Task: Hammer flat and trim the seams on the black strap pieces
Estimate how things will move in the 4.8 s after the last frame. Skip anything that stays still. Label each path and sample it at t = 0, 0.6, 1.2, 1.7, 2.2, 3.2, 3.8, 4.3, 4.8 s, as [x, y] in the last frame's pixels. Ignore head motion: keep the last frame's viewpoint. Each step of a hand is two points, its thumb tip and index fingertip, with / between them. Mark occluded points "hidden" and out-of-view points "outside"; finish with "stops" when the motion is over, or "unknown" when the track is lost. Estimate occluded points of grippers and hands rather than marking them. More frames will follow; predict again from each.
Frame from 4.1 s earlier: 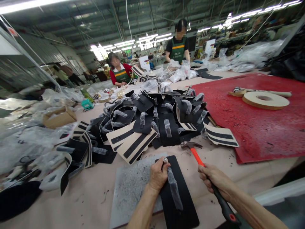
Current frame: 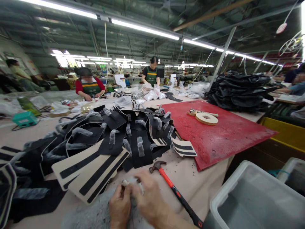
claw hammer with red and black handle: [175, 191] [175, 191] [175, 191] [175, 191] [175, 191] [177, 198] [172, 183] [174, 181] [176, 186]
small metal punch with white wrap: hidden [125, 184] [99, 197] [129, 183] [132, 182] [136, 183] stops
black panel with plastic-wrapped strap: [183, 148] [184, 146] [141, 228] outside [143, 228] [146, 227] [145, 227] [146, 223] [145, 228]

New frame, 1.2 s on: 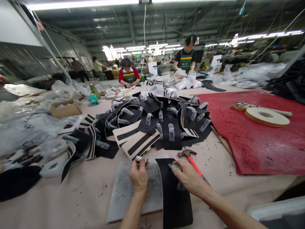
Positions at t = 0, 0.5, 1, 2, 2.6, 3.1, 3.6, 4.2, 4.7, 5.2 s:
claw hammer with red and black handle: [203, 177] [203, 177] [203, 177] [207, 186] [207, 171] [207, 171] [208, 177] stops
small metal punch with white wrap: [141, 160] [161, 158] [164, 158] [167, 160] [167, 162] [167, 160] [166, 160] [147, 149] [160, 156] [163, 157]
left hand: [144, 158]/[145, 159] [163, 158]/[164, 160] [166, 159]/[166, 160] [169, 163]/[170, 163] [168, 164]/[169, 165] [169, 164]/[170, 166] [166, 159]/[167, 161] [150, 149]/[149, 151] [162, 156]/[163, 158] [165, 157]/[166, 159]
right hand: [173, 166]/[171, 166] [168, 173]/[166, 170] [167, 181]/[169, 169] [204, 183]/[204, 182] [197, 167]/[201, 172] [200, 168]/[202, 174] [181, 195]/[169, 189] [173, 170]/[175, 167] [169, 178]/[167, 173] [170, 178]/[170, 171]

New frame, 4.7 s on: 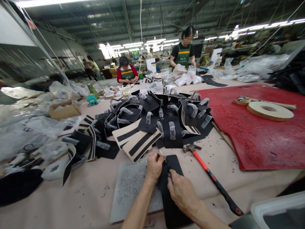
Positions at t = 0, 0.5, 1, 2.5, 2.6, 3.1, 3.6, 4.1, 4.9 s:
claw hammer with red and black handle: [211, 175] [211, 175] [213, 176] [209, 169] stops
small metal punch with white wrap: [162, 155] [165, 156] [168, 159] [168, 158] [168, 159] [154, 157] [154, 158] [154, 158] [156, 153]
black panel with plastic-wrapped strap: [174, 194] [176, 191] [178, 190] [177, 188] [174, 184] [184, 158] hidden hidden hidden
black panel with plastic-wrapped strap: [148, 122] [148, 122] [148, 122] [148, 122] [148, 122] [148, 122] [148, 122] [151, 119] [168, 185]
left hand: [164, 155]/[164, 157] [167, 156]/[167, 158] [169, 160]/[171, 161] [170, 161]/[172, 162] [169, 161]/[171, 161] [156, 157]/[158, 162] unknown
right hand: [171, 178]/[169, 172] [172, 178]/[172, 169] [208, 173]/[208, 173] [179, 177]/[179, 163] [173, 183]/[172, 170] [188, 144]/[185, 146] [138, 139]/[141, 135] [148, 112]/[151, 111] [168, 181]/[167, 170]

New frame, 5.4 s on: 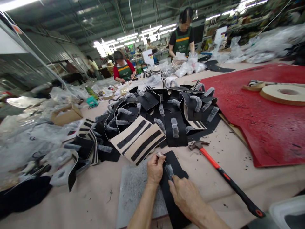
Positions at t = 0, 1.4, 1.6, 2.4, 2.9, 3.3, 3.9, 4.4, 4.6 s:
claw hammer with red and black handle: [223, 174] [217, 149] [205, 169] [221, 173] stops
small metal punch with white wrap: [161, 155] [164, 158] [164, 159] [152, 155] [147, 153] [161, 157] [166, 159] [168, 160] [169, 162]
black panel with plastic-wrapped strap: [174, 186] [179, 186] [179, 189] [177, 186] [181, 184] [178, 195] [180, 196] [183, 198] [184, 198]
left hand: [163, 156]/[164, 157] [165, 160]/[168, 161] [165, 161]/[168, 161] [157, 154]/[158, 156] [150, 153]/[151, 154] [164, 158]/[164, 160] [170, 160]/[170, 163] [171, 162]/[172, 164] [172, 165]/[174, 166]
right hand: [172, 180]/[173, 184] [198, 152]/[201, 157] [195, 167]/[199, 171] [179, 193]/[170, 187] [176, 178]/[179, 172] [173, 175]/[172, 171] [173, 181]/[176, 180] [177, 184]/[176, 176] [208, 171]/[209, 166]

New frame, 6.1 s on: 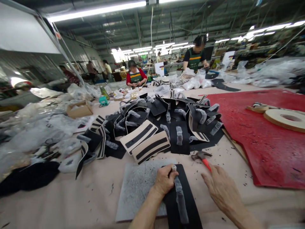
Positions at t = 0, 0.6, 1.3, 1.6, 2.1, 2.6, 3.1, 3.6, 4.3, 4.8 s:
claw hammer with red and black handle: [214, 176] [217, 178] [221, 180] [221, 180] [221, 180] [221, 180] [221, 180] [221, 180] [218, 182] [218, 186]
small metal punch with white wrap: [173, 169] hidden hidden [164, 161] [163, 160] [161, 161] [171, 163] [174, 165] [174, 165] [175, 168]
black panel with plastic-wrapped strap: [180, 137] [180, 137] [180, 137] [180, 137] [189, 131] [180, 196] [181, 199] [184, 200] [184, 197] [183, 201]

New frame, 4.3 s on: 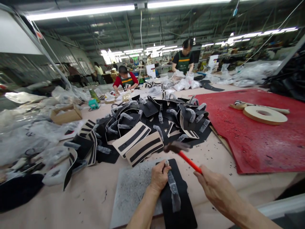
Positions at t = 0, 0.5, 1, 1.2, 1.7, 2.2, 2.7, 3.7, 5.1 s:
claw hammer with red and black handle: [204, 175] [204, 179] [209, 180] [209, 180] [209, 180] [209, 180] [209, 180] [209, 182] [209, 175]
small metal punch with white wrap: [166, 163] [167, 166] [166, 164] [164, 164] [146, 153] [160, 159] [163, 162] [165, 165] [166, 166]
black panel with plastic-wrapped strap: [176, 194] [176, 198] [176, 194] [175, 194] [180, 184] [173, 198] [174, 197] [175, 200] [174, 194]
left hand: [167, 167]/[169, 168] [167, 168]/[169, 168] [168, 167]/[169, 167] [166, 164]/[166, 165] [148, 154]/[148, 154] [163, 160]/[163, 163] [166, 163]/[166, 164] [167, 167]/[169, 168] [168, 167]/[169, 167]
right hand: [196, 173]/[201, 179] [197, 175]/[200, 180] [194, 180]/[186, 168] [180, 202]/[168, 194] [177, 173]/[179, 170] [168, 182]/[168, 179] [170, 183]/[169, 182] [201, 171]/[202, 178] [170, 189]/[170, 175]

